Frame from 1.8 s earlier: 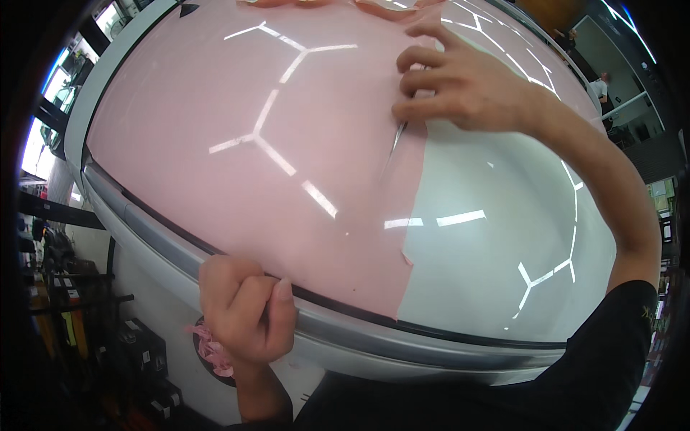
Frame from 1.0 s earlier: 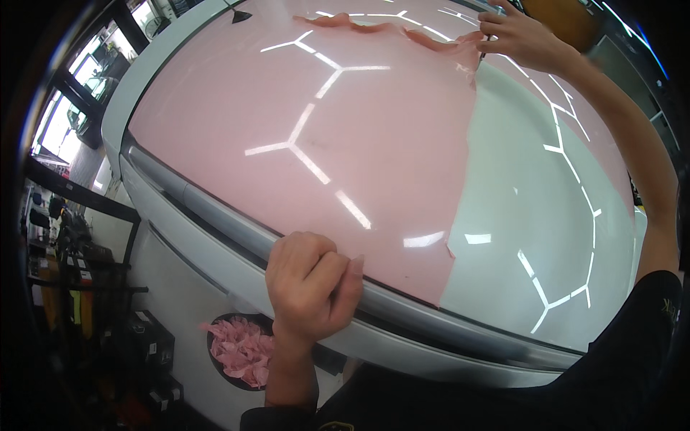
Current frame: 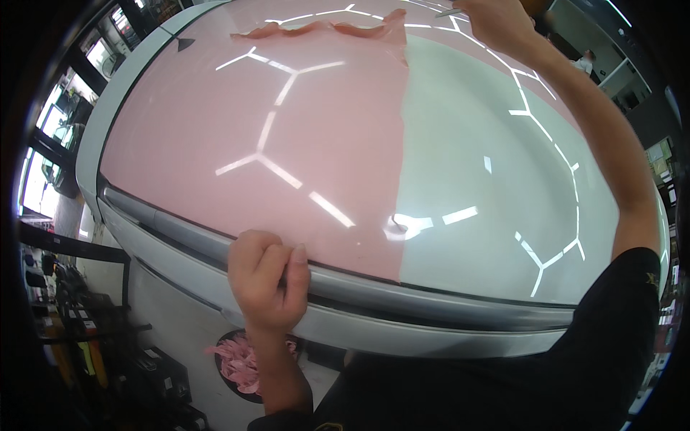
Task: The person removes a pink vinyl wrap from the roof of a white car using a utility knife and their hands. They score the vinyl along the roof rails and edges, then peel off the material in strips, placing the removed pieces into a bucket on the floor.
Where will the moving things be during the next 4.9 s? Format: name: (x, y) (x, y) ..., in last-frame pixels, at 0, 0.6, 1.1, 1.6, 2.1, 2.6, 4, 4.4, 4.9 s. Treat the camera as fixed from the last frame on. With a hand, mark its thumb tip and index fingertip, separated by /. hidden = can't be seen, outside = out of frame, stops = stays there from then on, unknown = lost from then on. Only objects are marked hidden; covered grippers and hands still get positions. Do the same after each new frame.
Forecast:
slim utility knife with blue tip: (453, 12) (460, 57) (471, 73) stops
narrow pink vinyl strip: (397, 140) (397, 140) (397, 140) (399, 67) (391, 72) (404, 95) (402, 135) (391, 146) (363, 118)
left hand: (295, 249)/(287, 259) (299, 214)/(286, 223) (378, 54)/(394, 53) (375, 53)/(379, 50) (339, 43)/(364, 33) (401, 73)/(405, 74) (405, 70)/(407, 65) (412, 58)/(423, 48) (390, 121)/(393, 122)
right hand: (476, 21)/(468, 15) (451, 68)/(441, 57) (402, 64)/(404, 63) (412, 66)/(414, 69) (421, 58)/(423, 62) (438, 74)/(441, 81) (431, 98)/(432, 96) (430, 88)/(428, 95) (380, 83)/(378, 82)

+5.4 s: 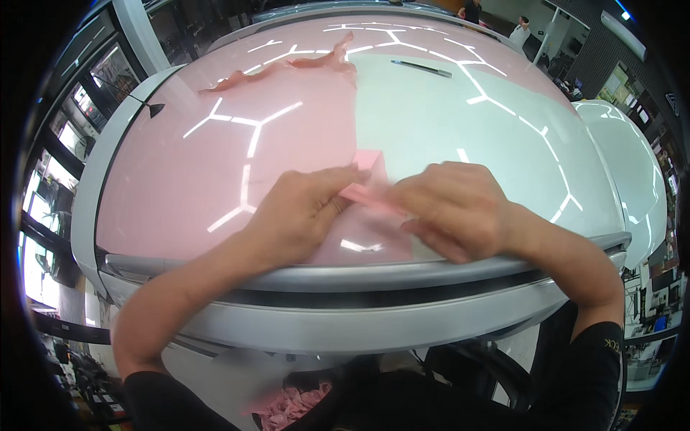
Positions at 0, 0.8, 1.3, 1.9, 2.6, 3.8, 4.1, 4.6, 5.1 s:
narrow pink vinyl strip: (368, 185) (322, 252) (423, 217) (324, 340) (288, 403) hidden hidden hidden hidden
left hand: (350, 195)/(370, 184) (265, 273)/(320, 229) (354, 218)/(372, 173) (393, 199)/(388, 190) (284, 403)/(278, 396) (215, 321)/(207, 296) (298, 250)/(295, 224) (301, 253)/(297, 222) (308, 244)/(305, 219)
right hand: (403, 217)/(391, 187) (364, 223)/(364, 218) (431, 203)/(431, 164) (329, 361)/(327, 353) (291, 398)/(282, 393) (410, 219)/(426, 203) (414, 225)/(425, 215) (406, 221)/(430, 216) (389, 233)/(425, 217)

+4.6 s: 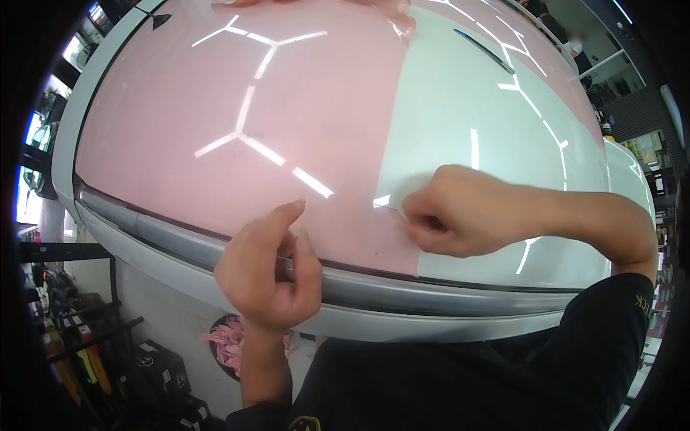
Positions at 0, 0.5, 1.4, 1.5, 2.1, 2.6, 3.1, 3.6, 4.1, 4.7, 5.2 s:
small pink vinyl piece: (397, 237) (397, 237) (397, 237) (397, 237) hidden hidden hidden (382, 256) (365, 254) (362, 220) (352, 226)
left hand: (293, 236)/(296, 203) (303, 229)/(307, 202) (343, 242)/(373, 186) (355, 236)/(391, 183) (365, 250)/(361, 248) (345, 276)/(343, 255) (349, 242)/(341, 232) (267, 33)/(277, 28) (337, 13)/(335, 18) (390, 234)/(319, 225) (354, 222)/(333, 219)
right hand: (420, 225)/(446, 225) (396, 227)/(440, 221) (388, 243)/(426, 233) (381, 243)/(418, 239) (467, 203)/(484, 216) (462, 185)/(472, 200) (433, 248)/(425, 237) (400, 254)/(393, 248) (374, 244)/(373, 240) (358, 211)/(367, 201) (358, 223)/(354, 221)

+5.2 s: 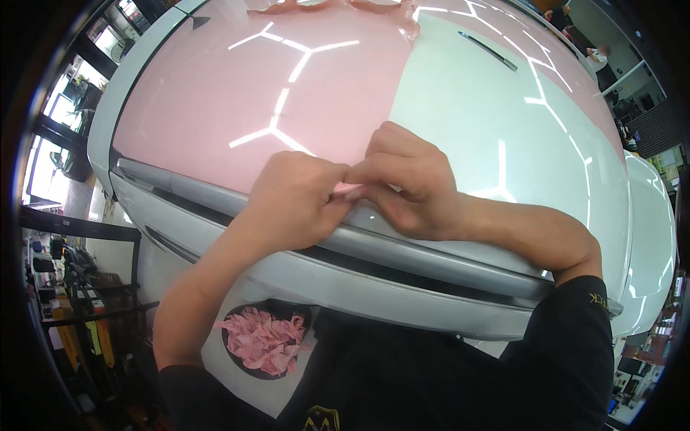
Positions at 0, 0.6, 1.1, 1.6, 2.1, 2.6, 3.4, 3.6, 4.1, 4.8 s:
slim utility knife with blue tip: (487, 50) (487, 50) (487, 50) (487, 50) (487, 50) (487, 50) (489, 40) outside (324, 130) (303, 166)
small pink vinyl piece: (347, 190) (275, 173) (299, 178) hidden (225, 382) (217, 343) hidden hidden hidden hidden
left hand: (354, 193)/(337, 190) (298, 165)/(299, 160) (290, 170)/(291, 171) unknown
right hand: (353, 187)/(347, 182) (298, 167)/(291, 155) (317, 201)/(317, 180) unknown

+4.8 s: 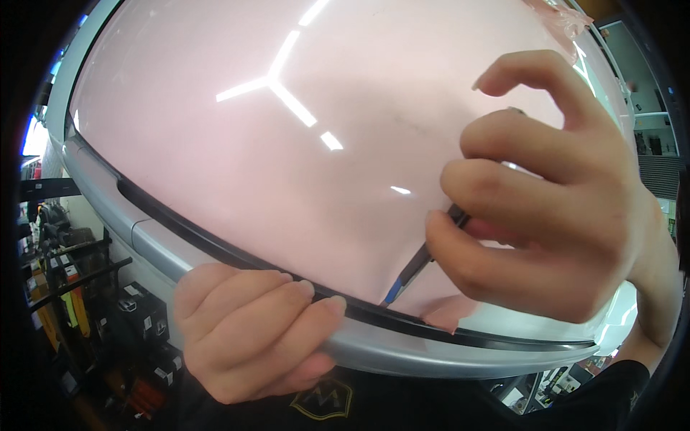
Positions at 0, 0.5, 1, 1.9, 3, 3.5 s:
slim utility knife with blue tip: (429, 248) (505, 67) outside outside (598, 100) (604, 126)
wide pink vinyl strip: (534, 127) (534, 127) (534, 127) (534, 127) (534, 127) (533, 1)
left hand: (338, 366)/(318, 310) (365, 361)/(346, 318) (333, 349)/(327, 311) (345, 326)/(337, 292) (488, 15)/outside outside
right hand: (480, 235)/(463, 218) (546, 39)/(526, 34) (557, 10)/outside outside (602, 90)/(597, 81) outside

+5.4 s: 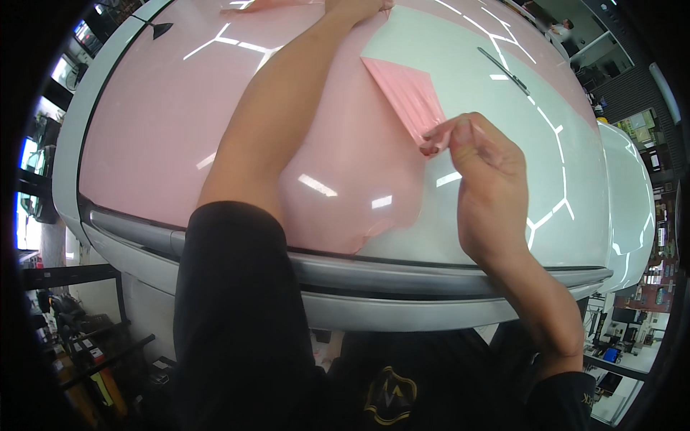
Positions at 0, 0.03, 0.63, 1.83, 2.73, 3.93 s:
wide pink vinyl strip: (410, 106) (411, 108) (437, 130) (370, 167) (373, 96) (380, 82)
left hand: (390, 3)/(381, 2) (389, 3)/(380, 2) (379, 36)/outside (360, 163)/(384, 138) (399, 102)/(375, 96) (274, 138)/(260, 68)
right hand: (454, 122)/(434, 149) (458, 128)/(437, 154) (485, 161)/(453, 174) (321, 327)/(338, 317) (352, 88)/(367, 92) (369, 76)/(369, 85)

